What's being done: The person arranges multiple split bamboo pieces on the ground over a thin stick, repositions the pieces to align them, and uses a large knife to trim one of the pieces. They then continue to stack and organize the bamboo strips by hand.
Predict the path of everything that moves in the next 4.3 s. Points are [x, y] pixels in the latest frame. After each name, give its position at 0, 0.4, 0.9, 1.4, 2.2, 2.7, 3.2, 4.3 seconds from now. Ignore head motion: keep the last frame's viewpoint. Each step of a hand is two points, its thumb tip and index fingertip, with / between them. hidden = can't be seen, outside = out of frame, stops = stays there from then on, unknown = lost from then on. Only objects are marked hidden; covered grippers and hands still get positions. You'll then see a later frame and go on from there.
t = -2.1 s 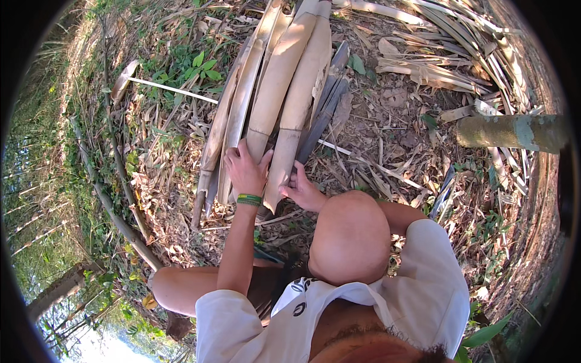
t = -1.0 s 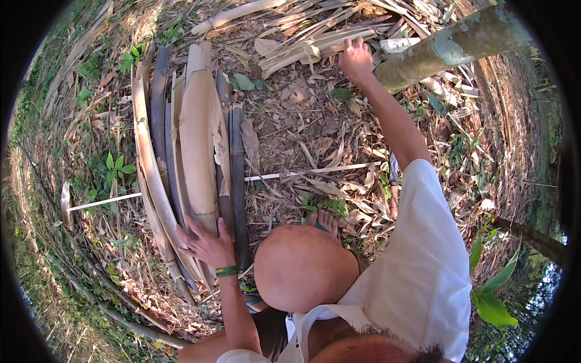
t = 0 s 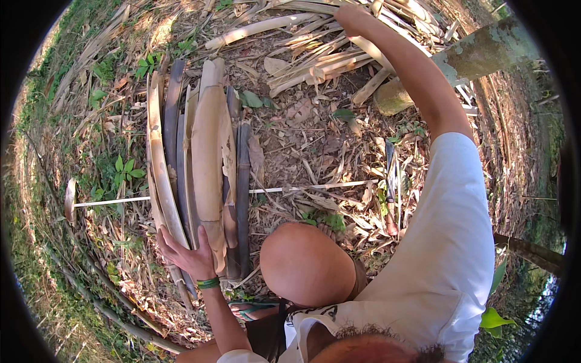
dark bamboo piece with knobby node: hidden [296, 16] [199, 78] [132, 155] [185, 186] stops
flat tan bamboo strip: [372, 52] [256, 54] [204, 124] [211, 164] [156, 120] [151, 191] [162, 202] [162, 202]
long tan bamboo piece: hidden hidden hidden hidden hidden hidden [388, 70] [286, 138]
left hand: [200, 226]/[162, 225] [230, 187]/[177, 167] [224, 124]/[170, 122] [173, 204]/[126, 198] [167, 232]/[143, 240] [175, 230]/[152, 220] [190, 216]/[170, 216] [261, 178]/[252, 158]
right hand: [355, 31]/[349, 23] outside unknown

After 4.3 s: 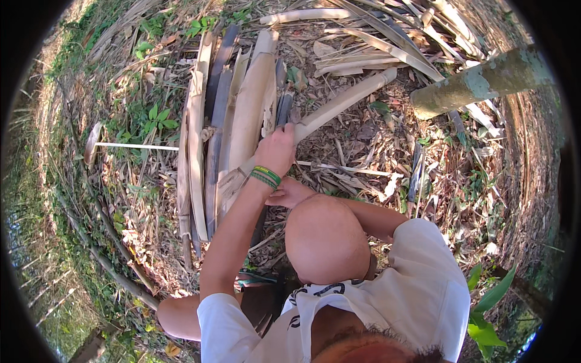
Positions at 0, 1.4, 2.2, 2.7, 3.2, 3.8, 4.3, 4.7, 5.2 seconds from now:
ragged tan bamboo piece: [270, 109] [270, 109] [270, 109] [271, 143] [275, 140] [284, 132] [281, 117] stops
long tan bamboo piece: [322, 115] [184, 145] stops
long dark bamboo strip with pale inside: hidden [307, 42] [324, 150] [352, 139] [326, 111] [254, 115] [260, 122] stops
pale bamboo half-tube: hidden hidden hidden hidden hidden [285, 27] [285, 27] [296, 20] [303, 1]
left hand: [292, 148]/[287, 127] [172, 154]/[150, 139] [261, 197]/[246, 178] [302, 214]/[293, 187] [289, 205]/[279, 196] [268, 198]/[244, 181] [289, 199]/[259, 172] [271, 197]/[258, 174] [267, 195]/[259, 176]
right hand: [266, 201]/[257, 188] [344, 48]/[334, 37] [331, 98]/[346, 78] [359, 122]/[364, 124] [328, 84]/[337, 87] [277, 100]/[296, 80] [272, 102]/[282, 82] [292, 28]/[306, 26] [286, 15]/[295, 14]

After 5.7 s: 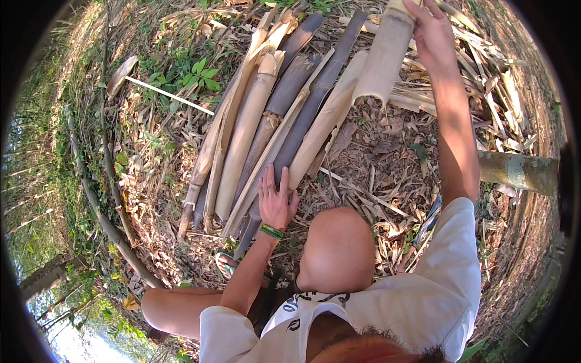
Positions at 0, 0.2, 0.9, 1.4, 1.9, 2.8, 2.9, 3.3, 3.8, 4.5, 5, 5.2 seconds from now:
ragged tan bamboo piece: [324, 123] [324, 123] [324, 123] [320, 138] [322, 144] stops
pale bamboo half-tube: [389, 45] [315, 93] [272, 118] [297, 120] [311, 102] stops
wide grey bamboo piece: [463, 113] [463, 113] [463, 113] [463, 113] [463, 113] [413, 65] [377, 63] [273, 120] [270, 123] stops
bunch of thin pale bamboo strips: [413, 100] [413, 100] [413, 100] [413, 100] [413, 100] [413, 100] [413, 100] [413, 100] [413, 100] [427, 98] [421, 110] [408, 113]
left hand: [293, 192]/[284, 168] [270, 194]/[257, 174] [256, 198]/[240, 173] [269, 193]/[257, 173] [285, 194]/[278, 174] [270, 193]/[261, 176] [255, 187]/[238, 173] [250, 183]/[227, 165] [259, 189]/[250, 169] [247, 186]/[233, 171] [261, 176]/[247, 159] [293, 187]/[282, 165]
right hand: [408, 5]/outside [311, 111]/[324, 94] [325, 149]/[345, 131] [311, 141]/[336, 129] [416, 116]/[427, 111] [436, 89]/[433, 64] [414, 83]/[401, 54] [283, 134]/[252, 138] [380, 95]/[379, 79] [427, 96]/[422, 78] [426, 109]/[413, 92] [412, 104]/[413, 103]

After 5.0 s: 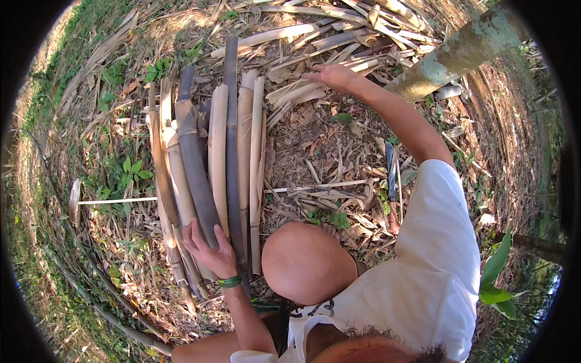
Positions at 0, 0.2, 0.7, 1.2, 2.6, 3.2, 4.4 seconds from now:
bunch of thin pale bamboo strips: [318, 85] [310, 95] [317, 90] stops
grey split bamboo piece: [343, 38] [343, 38] [343, 38] [333, 31] [170, 195] [183, 171] [183, 171]
narrow brown bamboo strip: hidden hidden hidden hidden [230, 142] [267, 68] hidden
left hand: [214, 227]/[194, 220] [245, 221]/[223, 210] [327, 216]/[303, 180] [322, 214]/[306, 193] [232, 248]/[186, 233] [238, 237]/[201, 224] [232, 255]/[191, 245]
right hand: [326, 81]/[305, 74] [313, 84]/[314, 82] [333, 51]/[329, 39] [332, 54]/[319, 42] [245, 182]/[244, 165] [233, 73]/[232, 75] [352, 39]/[354, 34]

